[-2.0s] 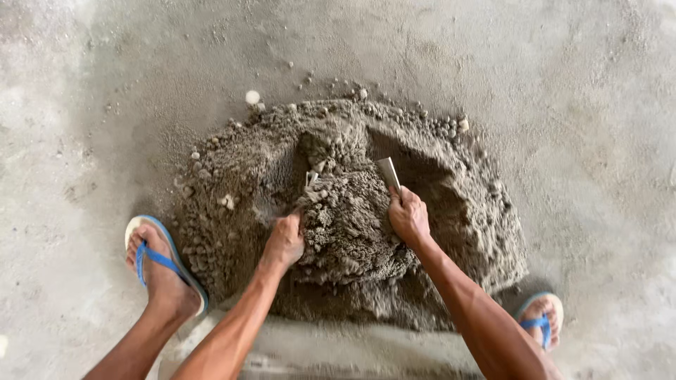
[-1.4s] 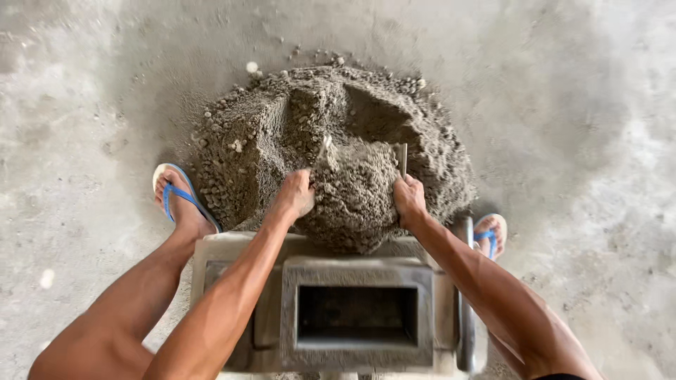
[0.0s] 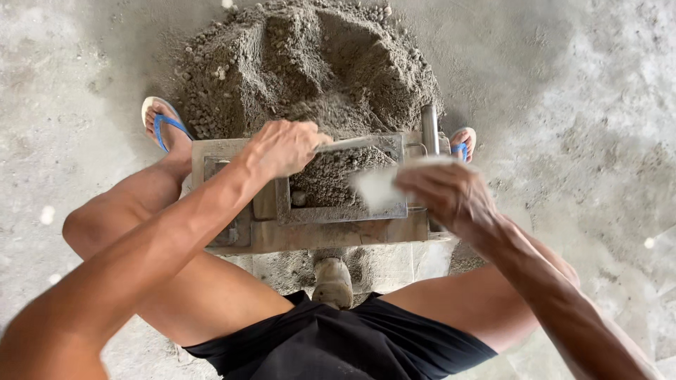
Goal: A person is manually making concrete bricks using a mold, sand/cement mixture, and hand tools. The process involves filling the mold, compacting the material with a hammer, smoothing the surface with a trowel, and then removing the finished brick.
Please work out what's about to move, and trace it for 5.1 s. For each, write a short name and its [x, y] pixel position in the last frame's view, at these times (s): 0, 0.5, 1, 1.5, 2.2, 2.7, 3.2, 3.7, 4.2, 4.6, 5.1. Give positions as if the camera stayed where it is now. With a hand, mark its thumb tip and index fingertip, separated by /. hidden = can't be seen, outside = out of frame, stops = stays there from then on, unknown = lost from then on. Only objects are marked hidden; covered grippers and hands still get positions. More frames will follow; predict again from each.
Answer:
flat metal scraper plate: [343, 144] [304, 43] [286, 81] [267, 68] [288, 124] [303, 136] [348, 142] [301, 142] [361, 160] [239, 160] [308, 63]
flat metal scraper plate: [389, 183] [378, 97] [317, 120] [330, 106] [317, 158] [380, 130] [345, 182] [378, 136] [347, 206] [455, 192] [383, 59]
left hand: [310, 151]/[315, 158] [288, 83]/[284, 69] [276, 97]/[274, 101] [260, 82]/[254, 86] [289, 179]/[277, 163] [301, 188]/[290, 175] [316, 157]/[342, 147] [312, 198]/[296, 177] [331, 174]/[351, 166] [232, 196]/[224, 174] [302, 83]/[298, 76]
right hand: [412, 187]/[398, 190] [407, 105]/[402, 108] [331, 121]/[336, 125] [338, 106]/[351, 112] [354, 157]/[333, 161] [402, 181]/[392, 152] [386, 186]/[378, 183] [397, 179]/[388, 173] [390, 196]/[377, 201] [464, 219]/[464, 232] [397, 71]/[401, 66]

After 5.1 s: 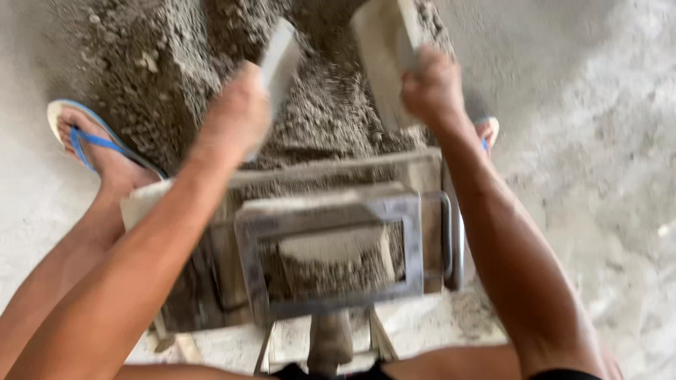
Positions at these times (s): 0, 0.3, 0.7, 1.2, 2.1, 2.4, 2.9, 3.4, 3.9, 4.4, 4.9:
flat metal scraper plate: [275, 72] [314, 103] [295, 114] stops
flat metal scraper plate: [389, 58] [353, 102] [361, 96] stops
wooden press block: hidden hidden hidden hidden [168, 364] outside outside [362, 282] [350, 261] [324, 263] [321, 261]
steel pipe: [453, 232] [453, 232] [453, 232] [453, 232] [453, 232] [453, 232] [453, 232] [452, 200] [591, 332] outside outside
left hand: [268, 110]/[262, 93] [297, 133]/[294, 117] [211, 220]/[222, 216] [109, 298]/[109, 257] [190, 352]/[163, 355] outside outside/[255, 359] [410, 315]/[385, 267] [389, 277]/[378, 254] [299, 310]/[279, 237] [291, 307]/[281, 238]
right hand: [410, 78]/[415, 70] [367, 116]/[374, 120] [464, 212]/[467, 199] [436, 292]/[435, 267] [145, 361]/[166, 350] outside [497, 219]/[497, 205] [439, 193]/[462, 186] outside/[595, 280] outside outside

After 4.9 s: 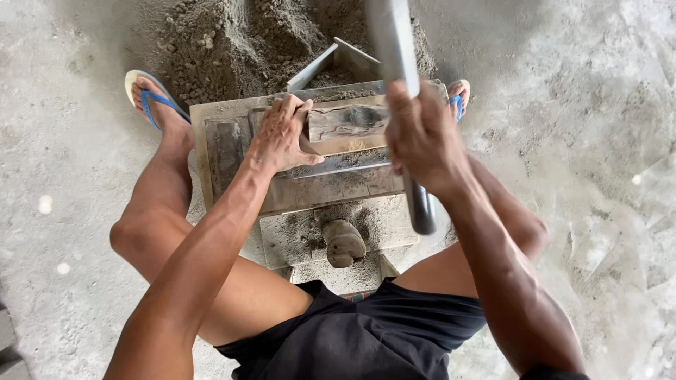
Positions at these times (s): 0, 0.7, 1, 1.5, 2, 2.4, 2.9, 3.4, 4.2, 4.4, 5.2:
wooden press block: [338, 127] [339, 127] [340, 126] [346, 126] [352, 121] [361, 124] [357, 108] [42, 299] [97, 327] hidden hidden
steel pipe: [404, 106] [377, 143] [416, 92] [373, 136] [367, 160] [430, 128] [412, 103] [412, 103] [412, 103] [408, 116] [409, 130]
left hand: [317, 168]/[309, 109] [318, 172]/[306, 112] [318, 168]/[306, 110] [320, 172]/[307, 111] [319, 168]/[309, 106] [372, 158]/[365, 119] [365, 136]/[363, 104] [105, 274]/[69, 259] [165, 156]/[157, 138] [331, 121]/[319, 94] [522, 151]/[511, 144]
right hand: [397, 87]/[386, 116] [354, 133]/[350, 159] [420, 92]/[400, 109] [377, 126]/[365, 147] [369, 142]/[364, 176] [438, 129]/[442, 145] [409, 113]/[394, 96] [89, 274]/[66, 252] [232, 180]/[217, 165] [382, 148]/[396, 124] [536, 208]/[539, 190]

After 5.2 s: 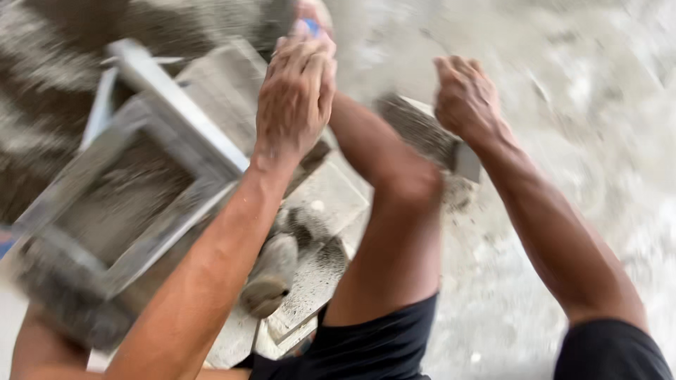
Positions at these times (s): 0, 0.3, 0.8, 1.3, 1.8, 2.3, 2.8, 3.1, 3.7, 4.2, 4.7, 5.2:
wide rectangular metal trowel: [466, 161] [470, 140] [414, 218] [424, 142] [520, 84] [151, 249] [46, 257] [67, 287] [165, 148] [156, 184] [111, 244] [130, 101]
left hand: [338, 71]/[329, 64] [449, 130]/[438, 114] [474, 164]/[461, 149] [447, 64]/[435, 56] [307, 97]/[300, 73] [128, 237]/[104, 213] [38, 303]/[17, 268] [97, 262]/[78, 231] [119, 238]/[89, 213] [107, 244]/[76, 217] [100, 258]/[74, 226] [107, 210]/[83, 174]
right hand: [447, 97]/[438, 71] [470, 151]/[469, 159] [400, 227]/[402, 238] [409, 155]/[412, 160] [483, 117]/[498, 112] [207, 239]/[214, 229] [164, 173]/[155, 136] [150, 236]/[137, 182] [218, 136]/[221, 109] [219, 166]/[230, 139] [169, 218]/[198, 195] [198, 85]/[222, 60]

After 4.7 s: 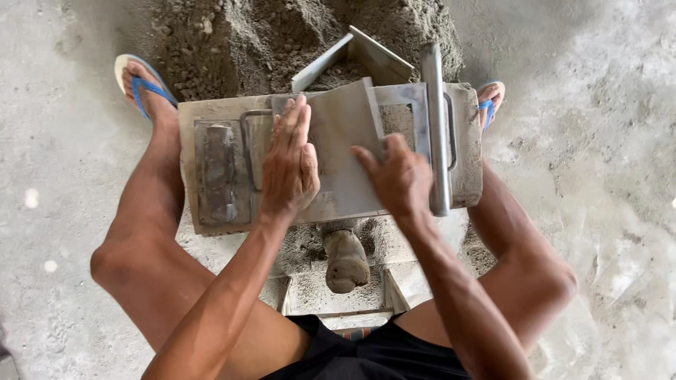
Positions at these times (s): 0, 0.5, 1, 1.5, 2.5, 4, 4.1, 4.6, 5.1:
steel pipe: [436, 129] [436, 129] [436, 129] [436, 129] [436, 129] [436, 129] [436, 129] [469, 122] [465, 130]
wide rectangular metal trowel: [343, 148] [451, 83] [441, 131] [421, 93] [586, 294] hidden hidden [562, 299] [562, 299]
dark metal mold lid: [221, 172] [221, 172] [221, 172] [221, 172] hidden [205, 167] [217, 167] [366, 142] [365, 142]
left hand: [308, 149]/[309, 110] [358, 121]/[358, 82] [335, 118]/[344, 74] [300, 131]/[307, 95] [607, 269]/[609, 258] [227, 163]/[190, 169] [232, 158]/[191, 157] [390, 167]/[377, 130] [390, 162]/[374, 127]
right hand: [352, 158]/[382, 157] [464, 87]/[488, 84] [438, 140]/[467, 136] [440, 89]/[452, 84] [629, 310]/[642, 300] [481, 153]/[477, 145] [486, 159]/[488, 156] [460, 156]/[449, 161] [460, 157]/[450, 156]

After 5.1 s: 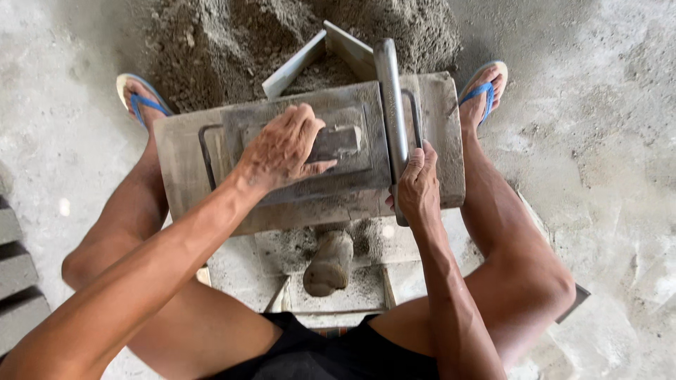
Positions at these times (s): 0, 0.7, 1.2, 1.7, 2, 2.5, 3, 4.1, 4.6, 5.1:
metal brick mold with handles: [308, 146] [308, 146] [308, 146] [308, 146] [308, 146] [308, 146] [308, 146] [306, 154] [295, 100] [324, 264]
steel pipe: [394, 132] [297, 155] [285, 175] [300, 191] [290, 204] [305, 202] [293, 215] [361, 119] stops
dark metal mold lid: [312, 147] [295, 155] [284, 160] [287, 150] [284, 154] [291, 169] [297, 150] [303, 158] [297, 100] [321, 272]
left hand: [334, 167]/[317, 131] [314, 183]/[287, 126] [292, 198]/[265, 132] [291, 197]/[265, 132] [293, 196]/[266, 133] [289, 199]/[259, 132] [290, 195]/[262, 134] [205, 136]/[218, 149] [198, 124]/[209, 141] [247, 201]/[251, 212]
right hand: [421, 154]/[419, 151] [292, 174]/[313, 162] [300, 186]/[296, 184] [296, 167]/[303, 189] [297, 170]/[306, 187] [299, 166]/[316, 188] [303, 185]/[309, 202] [395, 106]/[389, 113] [370, 26]/[366, 44] [428, 255]/[418, 253]

